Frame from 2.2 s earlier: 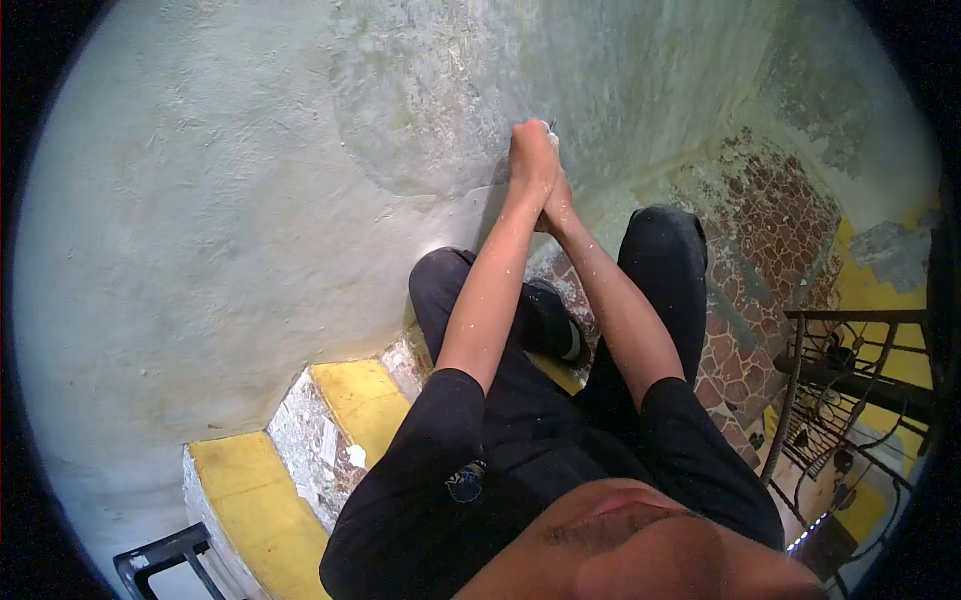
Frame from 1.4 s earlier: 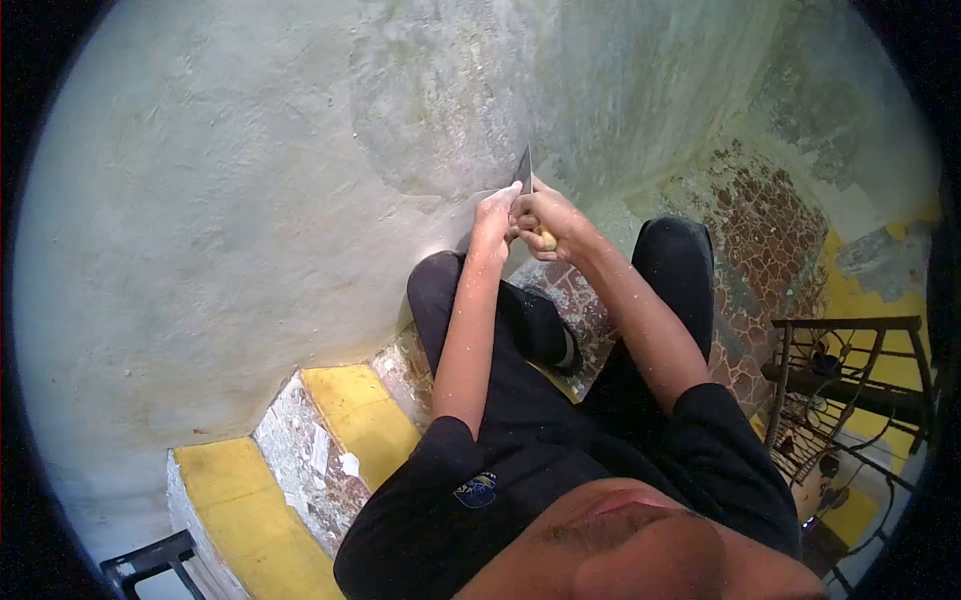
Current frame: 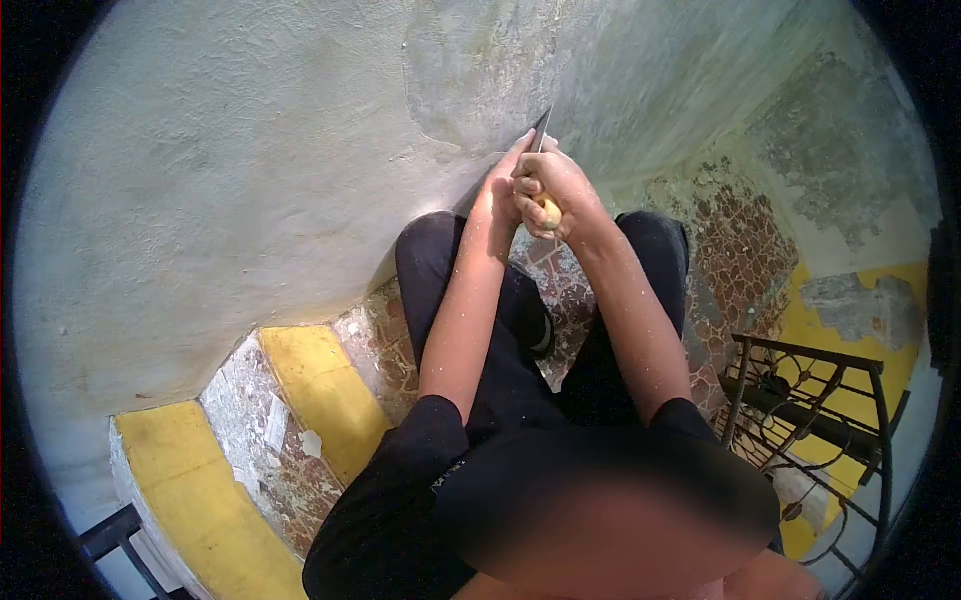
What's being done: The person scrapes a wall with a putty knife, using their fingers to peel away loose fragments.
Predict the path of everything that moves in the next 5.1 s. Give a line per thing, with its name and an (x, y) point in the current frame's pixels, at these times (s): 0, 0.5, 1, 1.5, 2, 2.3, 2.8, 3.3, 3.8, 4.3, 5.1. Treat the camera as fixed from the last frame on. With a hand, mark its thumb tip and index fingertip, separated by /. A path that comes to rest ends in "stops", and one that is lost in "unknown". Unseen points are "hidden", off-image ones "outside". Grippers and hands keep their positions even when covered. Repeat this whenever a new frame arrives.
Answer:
putty knife with yellow handle: (538, 153) (522, 161) (551, 147) (595, 128) (608, 157) (630, 119) (620, 127) (594, 130) (592, 129) (598, 127) (596, 151)
left hand: (519, 128)/(548, 139) (503, 155)/(520, 163) (501, 153)/(525, 157) (512, 153)/(534, 156) (555, 184)/(551, 177) (549, 259)/(546, 255) (543, 254)/(545, 247) (540, 245)/(541, 239) (539, 247)/(542, 237) (542, 247)/(547, 239) (547, 245)/(546, 237)
right hand: (520, 169)/(522, 142) (501, 178)/(542, 140) (539, 143)/(581, 131) (581, 140)/(578, 120) (617, 161)/(631, 149) (635, 106)/(638, 117) (632, 114)/(628, 124) (605, 119)/(602, 127) (603, 118)/(599, 124) (607, 115)/(610, 124) (597, 137)/(607, 145)

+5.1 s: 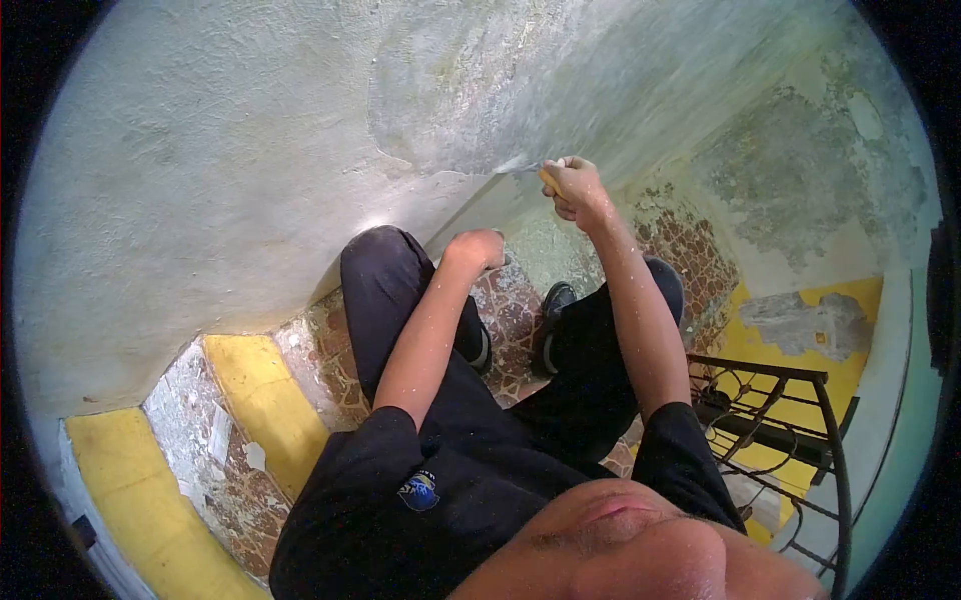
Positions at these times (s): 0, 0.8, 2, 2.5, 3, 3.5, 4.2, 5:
putty knife with yellow handle: (544, 174) (526, 181) (493, 188) (499, 205) (491, 194) (489, 189) (521, 185) (504, 210)
left hand: (489, 263)/(488, 255) (497, 220)/(485, 195) (472, 185)/(470, 195) (487, 192)/(488, 197) (471, 167)/(478, 190) (462, 160)/(472, 188) (472, 162)/(480, 190) (511, 193)/(504, 200)
right hand: (546, 161)/(554, 169) (527, 188)/(530, 201) (485, 181)/(483, 189) (488, 196)/(488, 203) (480, 190)/(481, 195) (478, 185)/(481, 188) (507, 183)/(509, 182) (510, 220)/(509, 221)

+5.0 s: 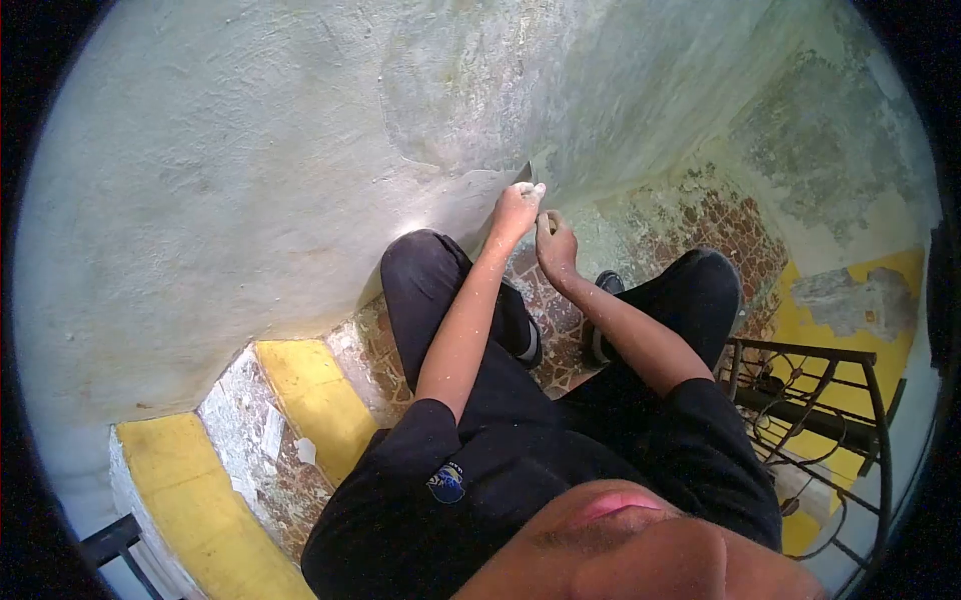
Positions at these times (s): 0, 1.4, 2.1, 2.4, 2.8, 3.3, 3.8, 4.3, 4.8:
putty knife with yellow handle: (538, 202) (551, 199) (546, 200) (545, 198) (549, 186) (556, 188) (541, 202) stops
left hand: (542, 185)/(537, 193) (545, 183)/(543, 184) (539, 179)/(533, 191) (538, 180)/(531, 193) (542, 159)/(536, 165) (556, 179)/(549, 182) (534, 180)/(530, 191) (531, 180)/(527, 187) (536, 172)/(529, 181)
right hand: (544, 212)/(544, 213) (556, 212)/(557, 211) (538, 212)/(545, 226) (534, 210)/(548, 221) (525, 197)/(537, 209) (535, 207)/(547, 218) (531, 213)/(549, 225) (524, 213)/(540, 231) (525, 218)/(530, 236)

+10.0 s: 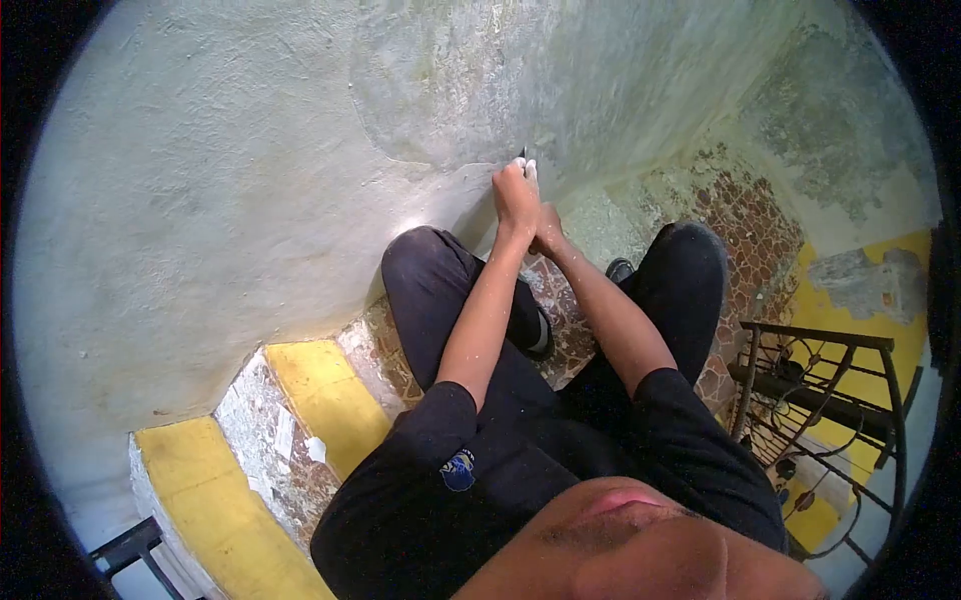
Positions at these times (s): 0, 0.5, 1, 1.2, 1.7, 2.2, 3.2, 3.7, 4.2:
putty knife with yellow handle: (535, 177) (537, 182) (538, 189) (538, 188) (551, 144) (536, 175) (565, 126) (546, 154) (556, 139)
left hand: (532, 159)/(526, 173) (532, 169)/(527, 180) (531, 169)/(526, 180) (532, 167)/(526, 179) (549, 142)/(543, 151) (535, 174)/(529, 188) (563, 138)/(559, 143) (539, 164)/(539, 167) (557, 145)/(553, 151)
right hand: (515, 209)/(526, 222) (521, 212)/(533, 232) (525, 210)/(539, 229) (526, 208)/(541, 224) (529, 166)/(533, 187) (523, 229)/(532, 234) (528, 184)/(531, 196) (524, 186)/(521, 198) (539, 182)/(529, 188)

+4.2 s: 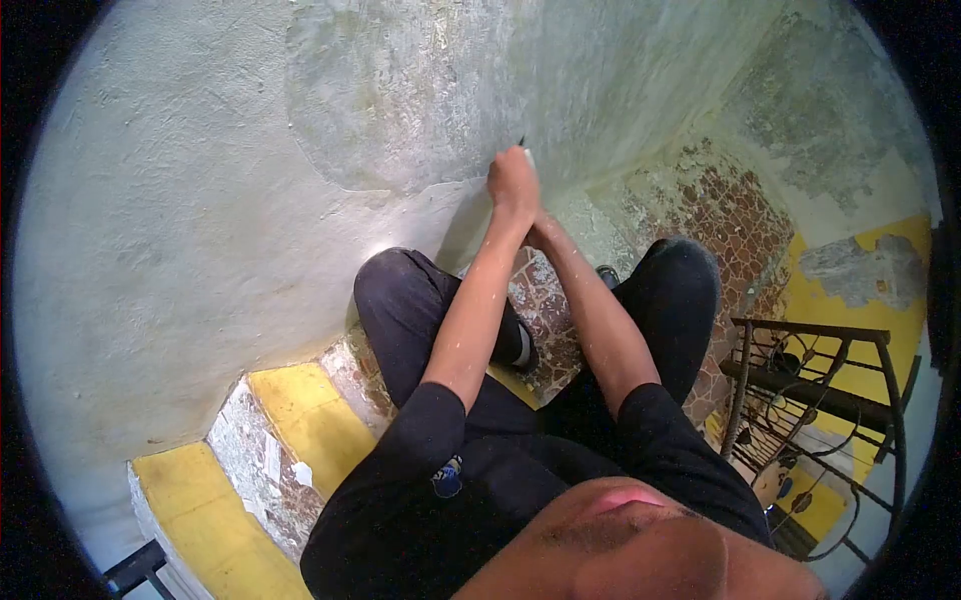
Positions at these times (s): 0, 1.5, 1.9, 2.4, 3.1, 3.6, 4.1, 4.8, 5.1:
putty knife with yellow handle: (527, 150) (515, 168) (536, 145) (515, 165) (500, 180) (531, 144) (503, 181) (506, 180) (514, 167)
left hand: (526, 157)/(522, 163) (519, 167)/(513, 180) (536, 144)/(527, 156) (518, 163)/(512, 179) (503, 178)/(497, 192) (526, 148)/(519, 160) (505, 177)/(500, 194) (508, 174)/(502, 195) (520, 156)/(511, 178)
right hand: (511, 195)/(503, 201) (499, 209)/(496, 218) (501, 182)/(499, 193) (499, 209)/(499, 220) (463, 211)/(469, 223) (487, 203)/(494, 215) (484, 227)/(493, 238) (484, 225)/(496, 238) (488, 216)/(502, 229)

